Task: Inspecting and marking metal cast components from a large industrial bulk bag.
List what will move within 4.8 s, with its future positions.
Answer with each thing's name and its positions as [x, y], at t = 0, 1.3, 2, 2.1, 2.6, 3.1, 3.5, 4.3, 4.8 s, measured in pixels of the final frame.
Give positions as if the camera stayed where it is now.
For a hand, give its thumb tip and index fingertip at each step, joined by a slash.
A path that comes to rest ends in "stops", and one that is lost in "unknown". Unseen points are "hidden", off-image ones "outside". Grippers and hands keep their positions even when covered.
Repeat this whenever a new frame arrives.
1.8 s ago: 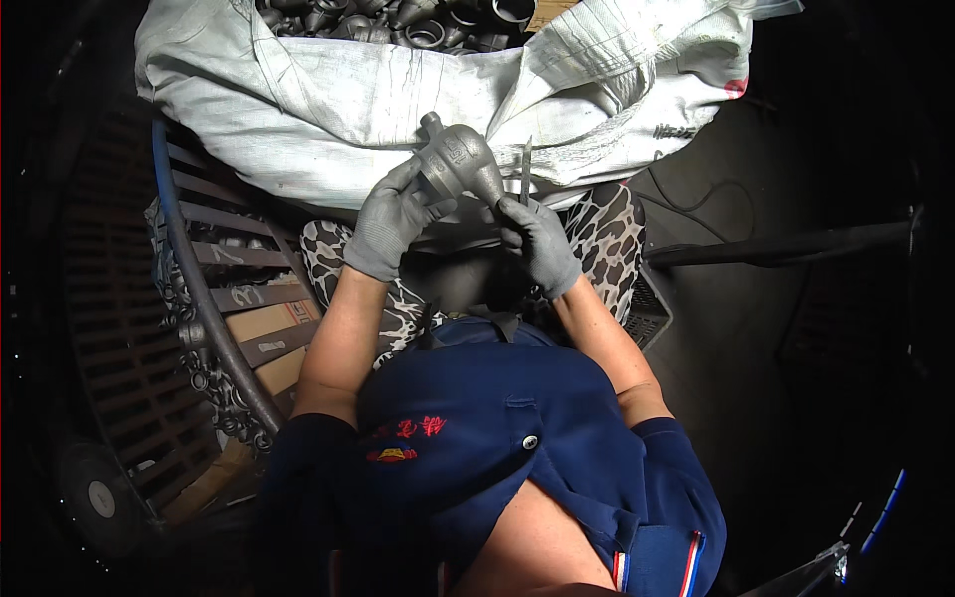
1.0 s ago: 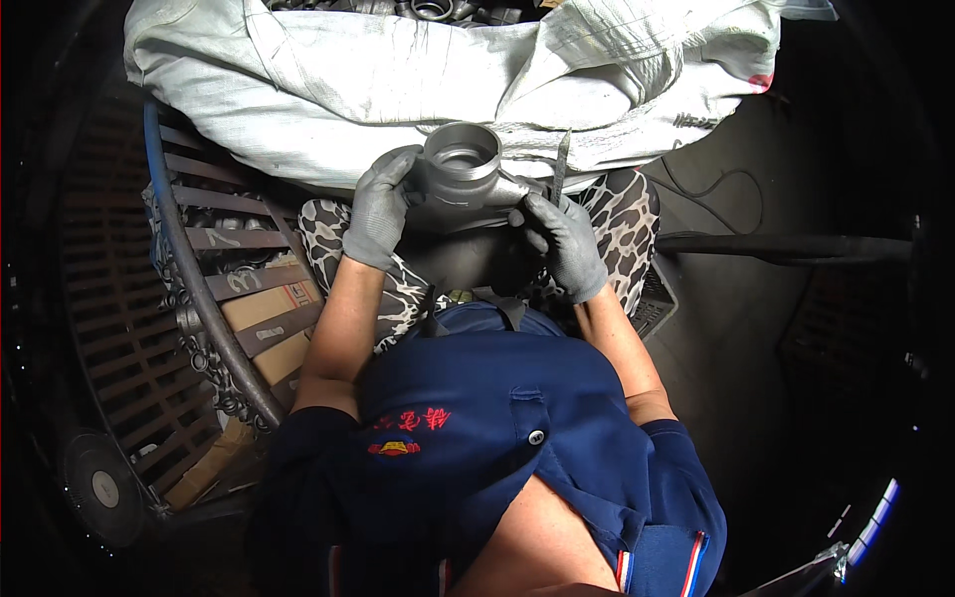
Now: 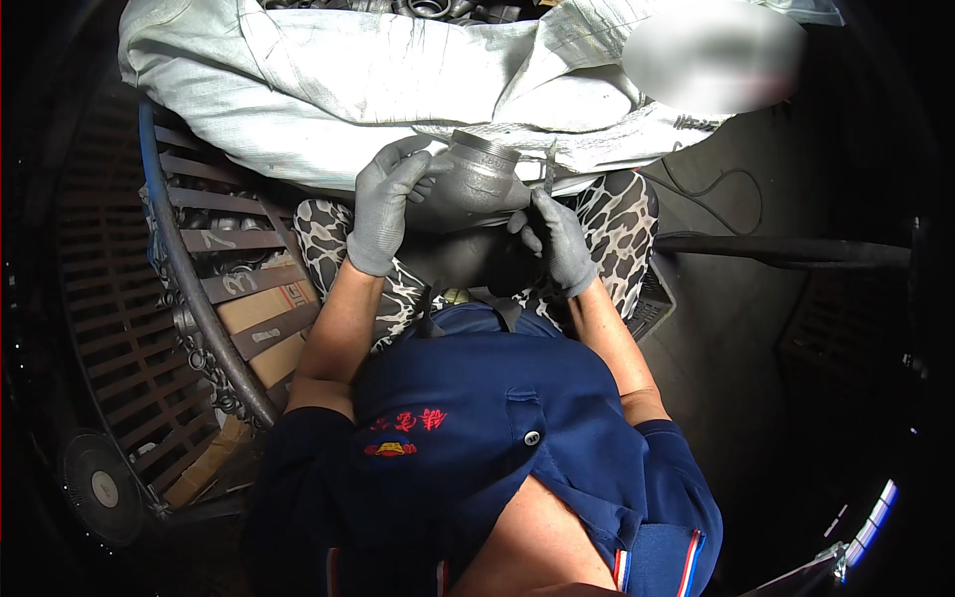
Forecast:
gray metal casting: [476, 175] [662, 236] hidden hidden hidden hidden hidden hidden hidden
thin flat metal file: [549, 173] [740, 277] [684, 290] [699, 280] [590, 38] [552, 106] [531, 126] [531, 130] [538, 124]
large white woven bulk bag: [440, 75] [440, 75] [440, 75] outside outside outside outside outside outside
left hand: [421, 150]/[429, 150] [652, 208]/[656, 185] [505, 20]/outside [486, 21]/[464, 3] [467, 46]/[472, 33] [432, 147]/[444, 129] [503, 25]/[509, 5] outside unknown
right hand: [541, 189]/[518, 220] [695, 262]/[692, 247] [663, 296]/[662, 288] [680, 279]/[676, 269] [598, 61]/[581, 18] [566, 106]/[590, 103] [557, 111]/[573, 116] [544, 110]/[551, 110] [545, 100]/[553, 108]

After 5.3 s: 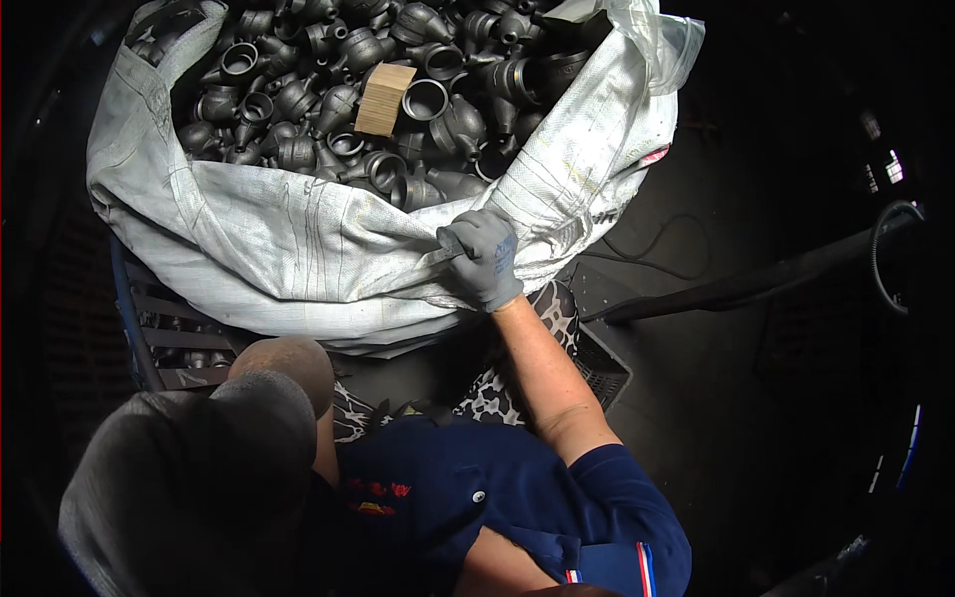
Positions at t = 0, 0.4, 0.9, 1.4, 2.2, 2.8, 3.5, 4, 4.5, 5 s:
gray metal casting: hidden hidden hidden hidden [457, 101] [462, 100] [335, 299] [344, 327] [361, 337] [359, 333]
gray metal casting: [507, 79] [507, 79] [502, 84] [447, 125] [456, 167] [449, 173] stops
thin flat metal file: [439, 255] [438, 269] [432, 270] [437, 253] [438, 258] [440, 259] [462, 222] [454, 266] [462, 271] [450, 290]
large white woven bulk bag: [380, 149] [415, 118] [402, 117] [383, 130] [389, 131] [386, 132] [351, 243] stops
right hand: [439, 235]/[450, 238] [438, 248]/[447, 249] [438, 248]/[443, 244] [446, 240]/[449, 232] [443, 242]/[447, 236] [445, 241]/[450, 235] [454, 230]/[450, 216] [409, 288]/[400, 282] [427, 296]/[417, 296] [426, 314]/[416, 307]

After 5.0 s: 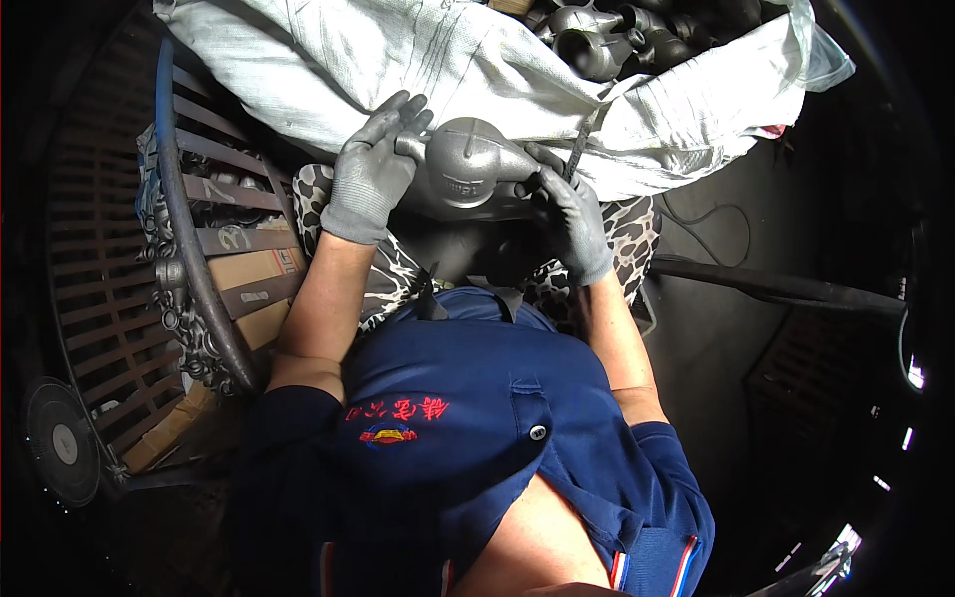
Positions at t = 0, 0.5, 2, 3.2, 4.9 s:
gray metal casting: [467, 160] [465, 156] [477, 147] [125, 269] hidden
gray metal casting: [592, 52] [592, 52] [592, 52] [592, 52] [529, 117]
thin flat metal file: [577, 151] [573, 148] [568, 155] [568, 140] [680, 125]
left hand: [389, 115]/[409, 96] [410, 122]/[417, 94] [420, 118]/[434, 115] [102, 233]/[93, 239] [475, 61]/[490, 51]
right hand: [547, 165]/[530, 158] [545, 165]/[528, 194] [553, 169]/[518, 196] [539, 158]/[524, 147] [622, 112]/[605, 103]

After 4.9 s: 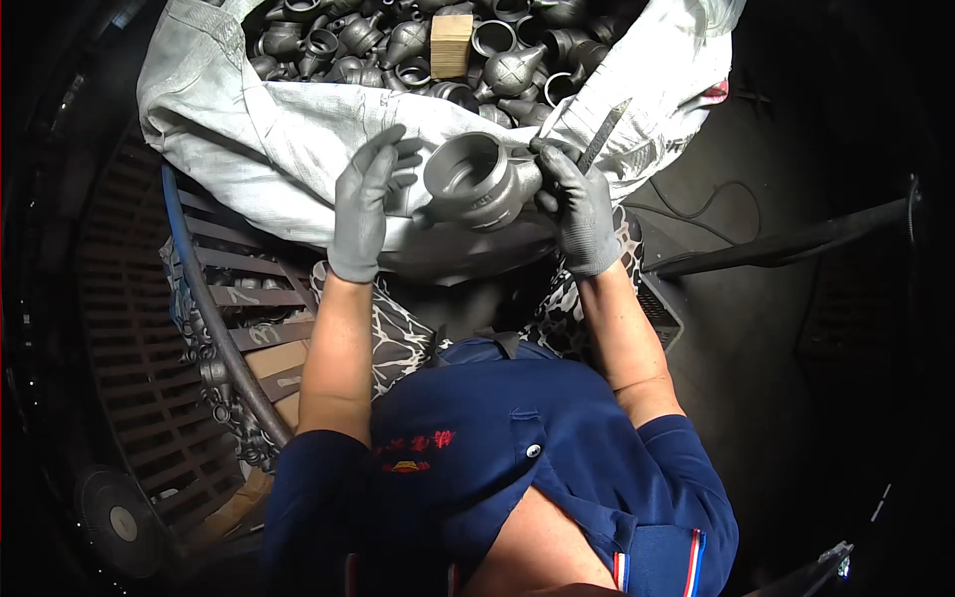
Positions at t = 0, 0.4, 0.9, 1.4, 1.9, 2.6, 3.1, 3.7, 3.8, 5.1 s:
gray metal casting: [476, 181] [448, 179] [431, 197] [454, 246] [441, 242] [471, 242] [666, 243] hidden hidden hidden
thin flat metal file: [601, 137] [574, 152] [552, 170] [548, 151] [586, 192] [591, 182] [750, 268] [682, 301] [700, 271] [449, 59]
large white woven bulk bag: [433, 104] [433, 104] [433, 104] [433, 104] [433, 104] [433, 104] [433, 104] [440, 102] [442, 100] [422, 83]
left hand: [403, 155]/[419, 138] [380, 189]/[386, 168] [366, 197]/[374, 179] [430, 232]/[438, 240] [416, 220]/[433, 236] [446, 222]/[455, 238] [496, 163]/[506, 154] [485, 110]/[472, 105] [489, 133]/[477, 129] [491, 158]/[489, 147]
right hand: [543, 149]/[529, 146] [526, 166]/[510, 152] [502, 195]/[488, 188] [505, 182]/[487, 183] [508, 180]/[496, 162] [549, 200]/[530, 179] [719, 259]/[709, 253] [666, 312]/[664, 316] [681, 282]/[674, 278] [452, 75]/[459, 63]

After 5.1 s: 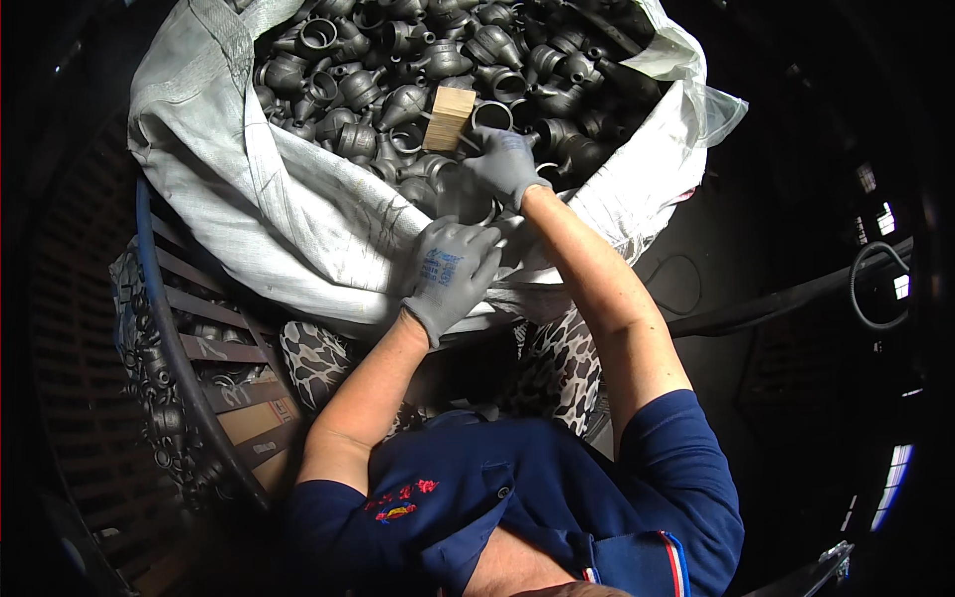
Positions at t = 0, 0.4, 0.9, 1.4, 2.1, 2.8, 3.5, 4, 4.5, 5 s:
gray metal casting: [460, 191] [464, 211] [465, 258] [446, 272] [441, 290] [322, 234] hidden hidden hidden hidden
gray metal casting: [505, 158] [505, 158] [505, 158] [505, 158] [505, 158] [505, 158] [505, 158] [505, 158] [500, 162] [462, 228]
thin flat metal file: [460, 139] [609, 197] [568, 254] [552, 266] [535, 268] [501, 272] [484, 291] [482, 302] [479, 296] [520, 262]
large white woven bulk bag: [418, 152] [427, 174] stops
left hand: [497, 249]/[494, 237] [416, 231]/[435, 214] [405, 250]/[417, 241] [388, 251]/[401, 251] [390, 258]/[398, 259] [271, 182]/[278, 183] [123, 199]/[123, 182] [475, 168]/[466, 143] [474, 164]/[467, 155] [388, 225]/[382, 207]
right hand: [460, 156]/[467, 144] [543, 205]/[548, 190] [526, 266]/[515, 270] [520, 283]/[504, 265] [518, 281]/[502, 316] [480, 296]/[457, 295] [482, 287]/[477, 274] [478, 295]/[474, 281] [480, 298]/[471, 273] [493, 270]/[480, 263]

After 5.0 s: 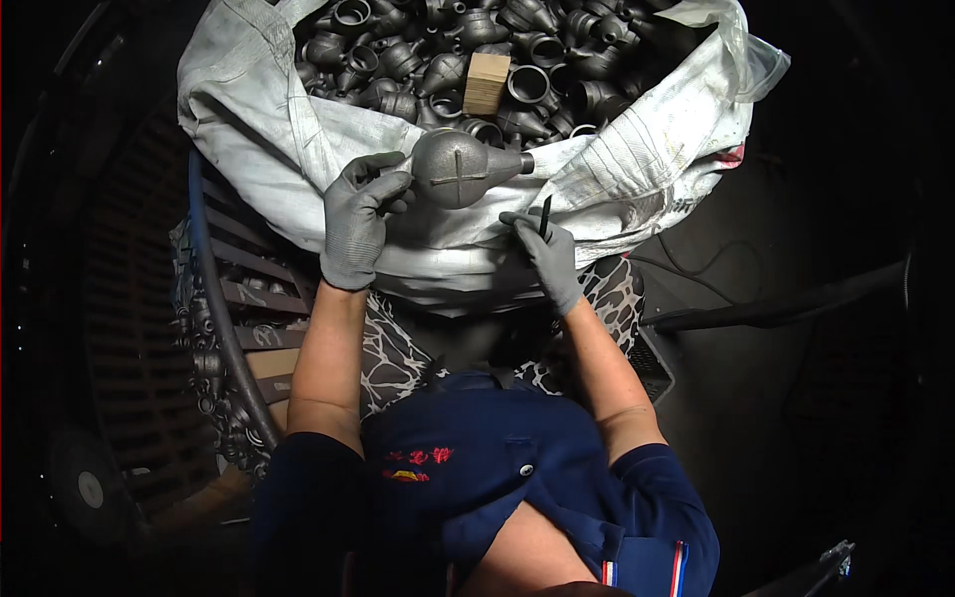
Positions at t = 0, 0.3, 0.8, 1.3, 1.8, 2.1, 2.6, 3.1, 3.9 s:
gray metal casting: [454, 167] [442, 227] [430, 238] [437, 238] [434, 241] [431, 251] [433, 255] [434, 250] [148, 227]
thin flat metal file: [545, 218] [551, 225] [548, 229] [546, 230] [547, 226] [538, 230] [536, 233] [520, 241] [533, 236]
left hand: [397, 173]/[396, 158] [398, 226]/[396, 209] [386, 247]/[392, 221] [392, 251]/[400, 225] [386, 231]/[394, 214] [386, 228]/[397, 220] [384, 221]/[403, 223] [388, 222]/[404, 224] [119, 252]/[127, 240]
right hand: [515, 225]/[504, 219] [531, 224]/[501, 234] [500, 260]/[496, 234] [503, 261]/[498, 237] [511, 239]/[507, 259] [507, 243]/[499, 258] [507, 246]/[500, 264] [506, 247]/[488, 283] [513, 244]/[505, 238]

